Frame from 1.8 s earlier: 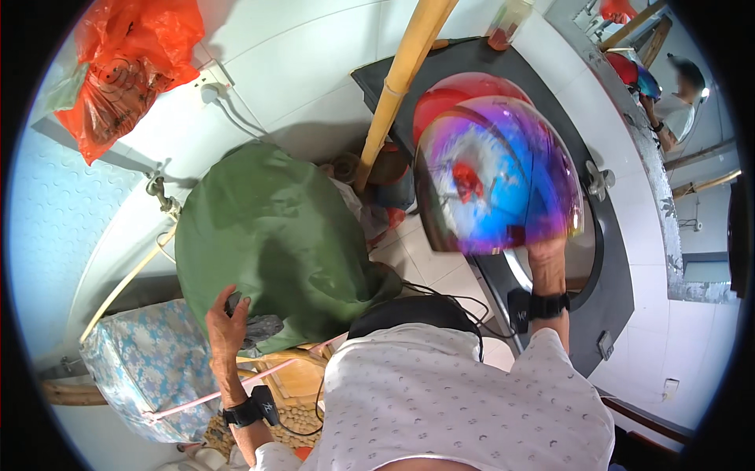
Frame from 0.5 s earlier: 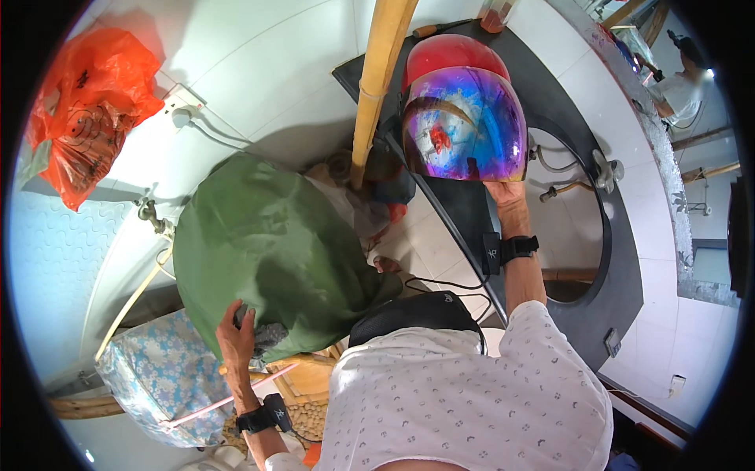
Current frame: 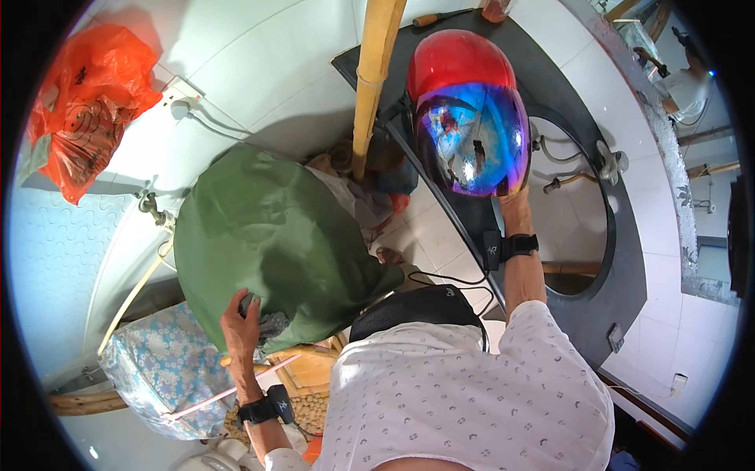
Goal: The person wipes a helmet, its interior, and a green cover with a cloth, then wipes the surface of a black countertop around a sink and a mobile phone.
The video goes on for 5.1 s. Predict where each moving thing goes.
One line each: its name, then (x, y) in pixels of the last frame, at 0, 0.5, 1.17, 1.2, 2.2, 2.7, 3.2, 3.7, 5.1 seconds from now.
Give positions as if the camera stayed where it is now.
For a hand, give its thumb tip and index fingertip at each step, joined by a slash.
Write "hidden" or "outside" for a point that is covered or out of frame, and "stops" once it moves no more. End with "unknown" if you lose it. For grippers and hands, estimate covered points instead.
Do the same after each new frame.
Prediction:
red helmet with iridescent visor: (467, 113) (463, 113) (463, 113) (465, 113) (448, 120) stops
grey cloth: (267, 320) (269, 321) (270, 323) (270, 322) (285, 264) (265, 250) (290, 162) (224, 189) (213, 210)
left hand: (255, 302)/(245, 292) (258, 302)/(249, 292) (260, 301)/(251, 292) (261, 300)/(252, 291) (232, 291)/(228, 280) (266, 282)/(243, 270) unknown
right hand: (507, 158)/(503, 146) (501, 156)/(501, 153) (498, 174)/(501, 165) (501, 177)/(502, 168) (283, 247)/(270, 225) (284, 272)/(262, 265) (272, 160)/(272, 141) (246, 193)/(230, 186) (234, 210)/(211, 211)

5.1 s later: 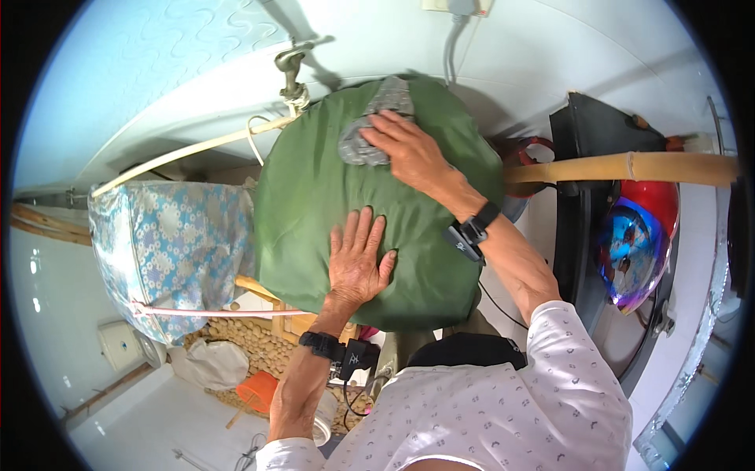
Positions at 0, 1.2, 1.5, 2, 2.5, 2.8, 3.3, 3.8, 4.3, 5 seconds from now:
grey cloth: (373, 127) (496, 168) (462, 180) (454, 233) (505, 155) (441, 150) (529, 180) (449, 221) (277, 187) (296, 141)
left hand: (391, 253)/(378, 217) (378, 248)/(364, 212) (372, 249)/(357, 213) (365, 250)/(352, 214) (369, 248)/(358, 212) (369, 251)/(356, 215) (380, 250)/(368, 214) (415, 269)/(391, 213) (282, 190)/(275, 176) (304, 147)/(292, 133)
right hand: (396, 146)/(371, 128) (497, 185)/(502, 163) (468, 204)/(475, 180) (457, 246)/(457, 239) (504, 186)/(516, 164) (449, 173)/(449, 151) (532, 186)/(531, 175) (482, 248)/(477, 198) (409, 179)/(405, 149) unknown

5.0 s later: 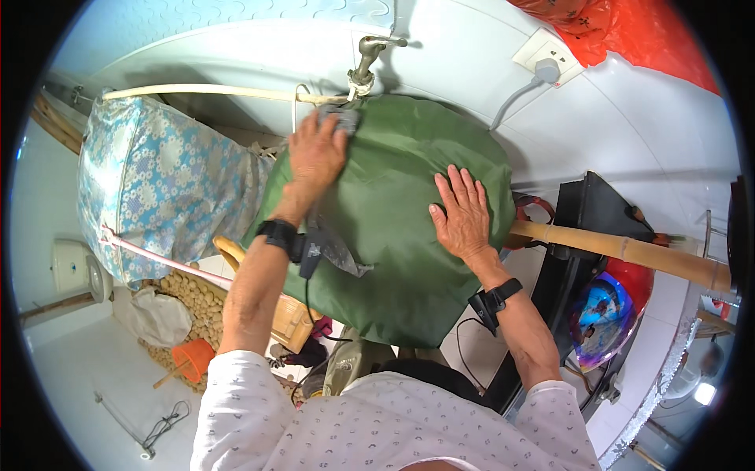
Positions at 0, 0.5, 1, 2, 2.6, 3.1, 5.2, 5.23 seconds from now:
grey cloth: (334, 125) (312, 163) (272, 178) (281, 213) (248, 225) (326, 248) (363, 217) (360, 215)
left hand: (340, 134)/(332, 115) (313, 169)/(307, 151) (281, 181)/(269, 166) (290, 232)/(274, 213) (250, 234)/(240, 228) (334, 267)/(319, 250) (377, 224)/(375, 199) (377, 220)/(375, 196)

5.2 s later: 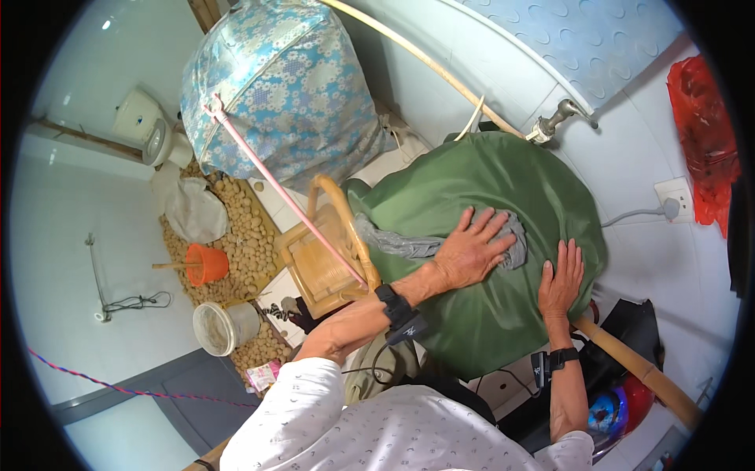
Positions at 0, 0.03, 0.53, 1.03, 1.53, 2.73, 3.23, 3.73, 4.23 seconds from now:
grey cloth: (490, 239) (488, 236) (365, 215) (462, 308) (460, 292) (413, 284) (494, 386) (516, 342) (475, 326)
left hand: (497, 251)/(509, 230) (498, 248)/(510, 227) (374, 169)/(367, 159) (446, 333)/(472, 323) (438, 306)/(460, 293) (410, 283)/(409, 258) (494, 348)/(516, 325) (502, 312)/(529, 293) (505, 314)/(533, 295)
right hand: (551, 262)/(565, 239) (552, 261)/(566, 239) (547, 261)/(563, 239) (546, 259)/(562, 238) (545, 257)/(561, 236) (565, 256)/(578, 244) (512, 392)/(513, 368) (507, 342)/(528, 337) (470, 323)/(479, 316)

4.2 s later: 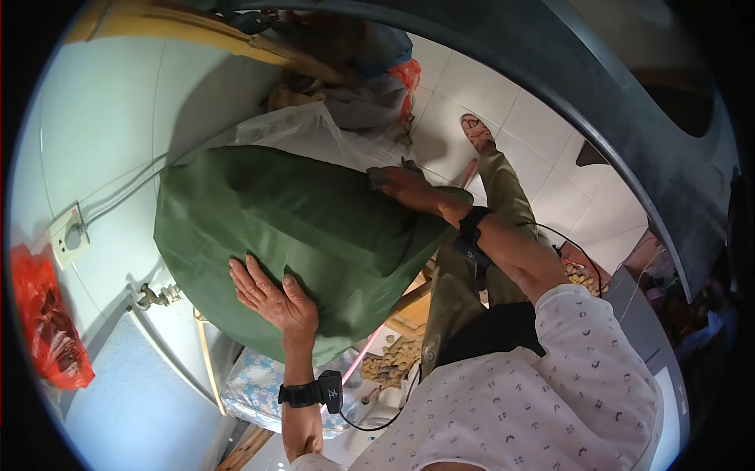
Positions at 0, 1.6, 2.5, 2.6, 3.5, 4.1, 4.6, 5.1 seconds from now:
grey cloth: (387, 174) (387, 135) (420, 174) (436, 148) (338, 357) (369, 357) (350, 345) (319, 340)
left hand: (285, 275)/(247, 256) (284, 275)/(247, 255) (286, 277)/(253, 258) (288, 269)/(252, 252) (337, 379)/(311, 348) (358, 364)/(348, 343) (348, 348)/(328, 333) (319, 337)/(288, 337)
right hand: (382, 191)/(374, 174) (395, 158)/(381, 129) (422, 183)/(423, 179) (435, 154)/(434, 149) (330, 364)/(323, 334) (335, 199)/(321, 140) (391, 193)/(409, 179) (320, 23)/(335, 8)

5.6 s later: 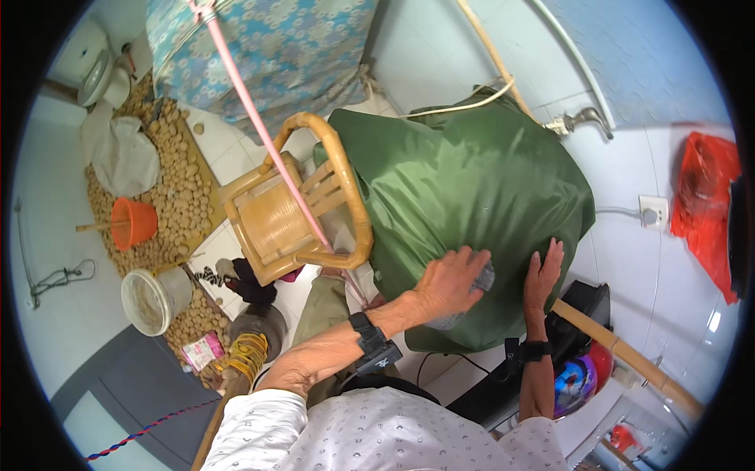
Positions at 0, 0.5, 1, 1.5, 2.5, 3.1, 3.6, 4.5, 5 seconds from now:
grey cloth: (472, 283) (434, 191) (424, 175) (468, 197) (480, 123) (480, 144) (359, 249) (425, 313) (385, 256)
left hand: (474, 290)/(484, 252) (458, 192)/(456, 149) (432, 167)/(437, 134) (462, 203)/(485, 181) (480, 131)/(495, 110) (484, 134)/(499, 116) (351, 248)/(332, 234) (438, 309)/(444, 313) (389, 263)/(389, 258)
right hand: (539, 257)/(556, 242) (542, 260)/(558, 245) (533, 258)/(552, 243) (524, 254)/(545, 240) (519, 250)/(540, 237) (520, 249)/(541, 235) (528, 248)/(548, 234) (548, 248)/(563, 233) (545, 248)/(559, 233)

